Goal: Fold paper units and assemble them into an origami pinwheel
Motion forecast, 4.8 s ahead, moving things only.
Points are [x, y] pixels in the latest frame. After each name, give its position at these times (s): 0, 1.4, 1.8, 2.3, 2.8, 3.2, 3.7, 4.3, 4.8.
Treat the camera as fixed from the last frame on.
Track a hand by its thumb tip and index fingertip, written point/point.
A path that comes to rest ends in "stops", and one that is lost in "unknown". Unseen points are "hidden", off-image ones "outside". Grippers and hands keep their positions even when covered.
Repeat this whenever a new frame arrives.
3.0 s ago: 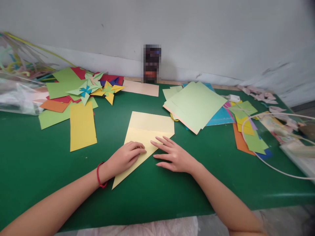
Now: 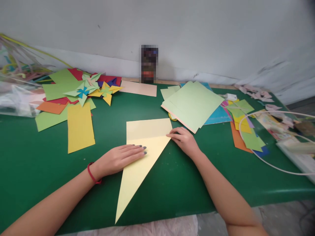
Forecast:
pale yellow folded paper: [142, 147] [142, 146] [142, 146] [140, 144] [141, 144] [142, 147] [141, 144] [141, 143] [141, 122]
left hand: [132, 159]/[146, 154] [128, 148]/[138, 143] [128, 146]/[136, 141] [130, 142]/[136, 137] [131, 143]/[140, 139] [131, 143]/[140, 139] [130, 143]/[138, 139] [132, 140]/[136, 137] [134, 134]/[132, 130]
right hand: [172, 136]/[167, 136] [170, 140]/[167, 140] [172, 140]/[168, 141] [172, 139]/[168, 139] [173, 139]/[170, 139] [166, 142]/[159, 140] [172, 141]/[168, 140] [173, 140]/[169, 139] [171, 135]/[170, 135]

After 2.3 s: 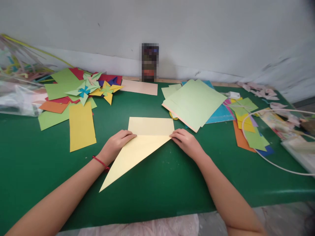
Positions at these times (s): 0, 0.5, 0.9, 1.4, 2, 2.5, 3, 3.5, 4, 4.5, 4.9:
pale yellow folded paper: [141, 143] [142, 143] [143, 146] [142, 143] [141, 142] [142, 121] [144, 120] [146, 122] stops
left hand: [131, 141]/[137, 136] [132, 142]/[141, 138] [132, 142]/[141, 138] [131, 142]/[138, 138] [133, 139]/[137, 136] [134, 133]/[133, 130] [134, 131]/[131, 114] [134, 131]/[136, 125] [138, 135]/[145, 127] [145, 140]/[146, 127] unknown
right hand: [173, 138]/[169, 138] [174, 138]/[171, 138] [167, 141]/[160, 139] [173, 140]/[169, 139] [174, 139]/[170, 138] [172, 134]/[171, 134] [172, 132]/[170, 132] [172, 132]/[170, 131] [172, 132]/[170, 131] [172, 132]/[170, 129] [172, 131]/[173, 134]

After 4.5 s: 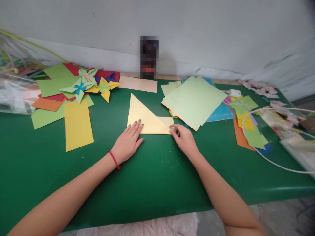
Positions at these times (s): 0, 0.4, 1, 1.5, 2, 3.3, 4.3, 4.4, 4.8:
right hand: [172, 131]/[170, 128] [172, 130]/[173, 133] [163, 133]/[168, 125] [168, 132]/[168, 123] [172, 134]/[168, 131] [170, 130]/[170, 123] [169, 135]/[164, 127] [170, 135]/[163, 132] [173, 136]/[169, 139]

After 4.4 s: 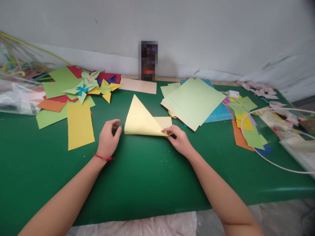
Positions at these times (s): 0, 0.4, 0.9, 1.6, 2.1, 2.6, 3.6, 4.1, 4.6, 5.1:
pale yellow folded paper: [143, 121] [139, 123] [147, 135] [149, 143] [145, 142] [146, 144] [144, 154] [146, 154] [143, 157] [144, 160]
left hand: [121, 127]/[121, 121] [126, 131]/[128, 127] [136, 143]/[138, 136] [140, 150]/[149, 147] [144, 152]/[152, 146] [147, 156]/[152, 143] [128, 133]/[131, 134] [150, 155]/[151, 138] [150, 157]/[154, 144] [155, 150]/[156, 140]
right hand: [168, 135]/[162, 132] [172, 136]/[168, 139] [175, 137]/[168, 143] [179, 127]/[176, 121] [170, 130]/[174, 117] [171, 133]/[169, 131] [178, 135]/[169, 137] [177, 134]/[169, 139] [145, 145]/[144, 130] [156, 129]/[155, 120]

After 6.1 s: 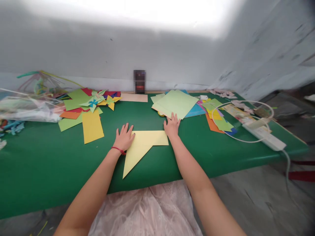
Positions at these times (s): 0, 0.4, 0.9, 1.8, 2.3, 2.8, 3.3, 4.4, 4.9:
red and yellow handled scissors: [161, 115] [161, 115] [161, 115] [164, 111] [164, 116] [174, 107] [186, 111] [143, 128] [145, 131]
stack of light green sheets: [175, 104] [186, 104] stops
light green paper strip: [156, 100] [156, 100] [156, 100] [156, 100] [156, 100] [171, 97] [154, 119] stops
right hand: [165, 121]/[166, 118] [179, 118]/[183, 115] [163, 121]/[161, 116] [164, 119]/[165, 115] [163, 119]/[165, 120] [182, 113]/[177, 113] [192, 117]/[189, 112] [155, 124]/[149, 128] [153, 136]/[149, 135]

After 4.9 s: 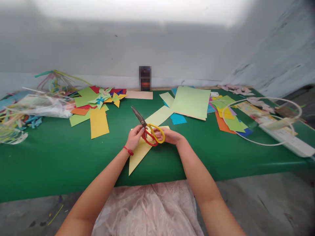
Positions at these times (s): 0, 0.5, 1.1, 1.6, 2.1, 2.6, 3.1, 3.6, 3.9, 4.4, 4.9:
pale yellow folded paper: [141, 149] [141, 149] [147, 145] [142, 147] [142, 143] [142, 108] [127, 116] [119, 117] [120, 115] [131, 109] [134, 106]
red and yellow handled scissors: [148, 128] [163, 121] [176, 115] [172, 119] [167, 122] [177, 117] [167, 118] [154, 123] [159, 121] [167, 118] [170, 118]
left hand: [144, 128]/[147, 127] [144, 130]/[147, 127] [142, 135]/[142, 133] [142, 136]/[143, 134] [136, 127]/[139, 128] [149, 129]/[148, 120] [141, 124]/[143, 122] [136, 123]/[138, 122] [140, 123]/[141, 122] [142, 123]/[141, 121] [137, 121]/[138, 122]
right hand: [156, 134]/[152, 132] [161, 123]/[161, 130] [170, 116]/[173, 118] [164, 123]/[164, 123] [162, 128]/[165, 126] [166, 117]/[168, 118] [158, 120]/[160, 121] [153, 127]/[154, 122] [156, 123]/[159, 119] [162, 118]/[165, 119] [163, 118]/[165, 120]

